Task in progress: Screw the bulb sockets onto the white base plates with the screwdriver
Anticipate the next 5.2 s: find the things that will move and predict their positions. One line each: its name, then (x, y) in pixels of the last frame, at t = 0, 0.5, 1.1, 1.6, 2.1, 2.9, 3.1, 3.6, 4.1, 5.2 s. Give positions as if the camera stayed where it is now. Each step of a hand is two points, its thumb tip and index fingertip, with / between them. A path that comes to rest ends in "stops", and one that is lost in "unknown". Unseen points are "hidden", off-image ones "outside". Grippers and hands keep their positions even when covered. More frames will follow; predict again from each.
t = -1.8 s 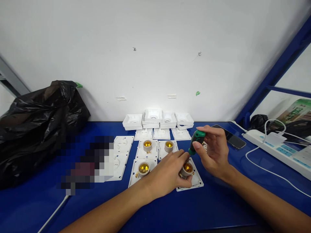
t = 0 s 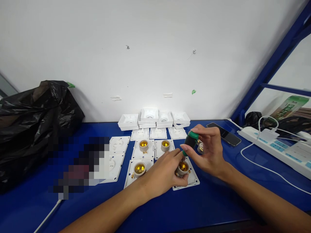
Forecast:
green and black screwdriver: (190, 144) (191, 142) (189, 142) (189, 144) (187, 144) (204, 135) (203, 134) (193, 141) (190, 143) (201, 126)
left hand: (186, 177)/(189, 164) (186, 177)/(190, 165) (187, 178)/(189, 165) (186, 177)/(188, 165) (186, 177)/(185, 167) (186, 177)/(185, 167) (186, 176)/(183, 168) (186, 176)/(185, 167) (186, 176)/(185, 167) (186, 161)/(186, 156)
right hand: (183, 148)/(191, 132) (187, 146)/(192, 131) (188, 146)/(191, 129) (189, 148)/(190, 132) (184, 149)/(187, 131) (203, 132)/(213, 121) (196, 128)/(200, 121) (183, 142)/(184, 136) (182, 144)/(182, 138) (203, 118)/(208, 114)

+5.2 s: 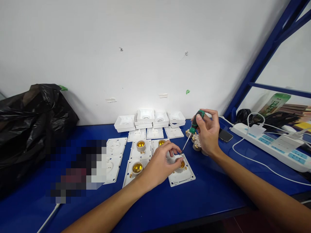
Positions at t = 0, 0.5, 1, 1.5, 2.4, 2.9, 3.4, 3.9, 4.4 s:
green and black screwdriver: (195, 125) (195, 124) (196, 124) (197, 122) (190, 132) (193, 131) (186, 137) (185, 140) (185, 141)
left hand: (182, 159)/(182, 154) (180, 152)/(182, 153) (181, 151)/(182, 153) (180, 149)/(181, 149) (188, 174)/(179, 164) (191, 179)/(178, 168) (189, 175)/(177, 169) (190, 175)/(181, 167) (189, 176)/(182, 166)
right hand: (196, 117)/(201, 113) (197, 116)/(202, 112) (199, 119)/(204, 112) (197, 121)/(205, 108) (187, 135)/(193, 119) (190, 132)/(195, 116) (183, 141)/(187, 123) (181, 146)/(186, 128) (181, 146)/(186, 128)

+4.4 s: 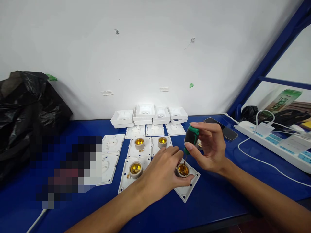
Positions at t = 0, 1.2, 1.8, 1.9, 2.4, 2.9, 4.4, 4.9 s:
right hand: (184, 146)/(193, 125) (186, 147)/(191, 128) (184, 147)/(187, 126) (184, 147)/(189, 127) (184, 145)/(186, 128) (186, 143)/(186, 127) (189, 140)/(188, 126) (189, 140)/(189, 125)

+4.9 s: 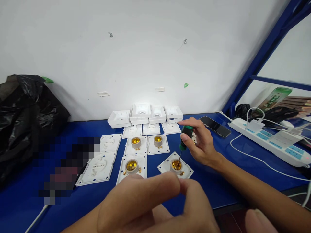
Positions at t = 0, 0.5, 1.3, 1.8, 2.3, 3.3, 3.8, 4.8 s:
right hand: (181, 138)/(180, 124) (181, 138)/(178, 126) (178, 144)/(178, 128) (182, 142)/(177, 127) (184, 141)/(178, 125) (183, 139)/(179, 126) (187, 133)/(180, 119) (185, 134)/(183, 118)

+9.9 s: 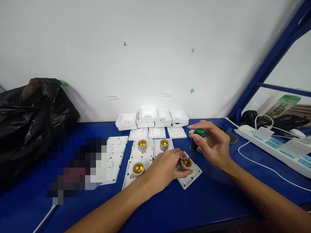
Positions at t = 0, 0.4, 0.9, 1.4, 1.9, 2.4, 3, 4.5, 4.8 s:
right hand: (194, 136)/(189, 129) (194, 137)/(192, 128) (192, 137)/(189, 126) (192, 139)/(193, 130) (197, 137)/(191, 128) (195, 135)/(189, 128) (194, 137)/(191, 128) (197, 136)/(189, 128) (199, 127)/(194, 126)

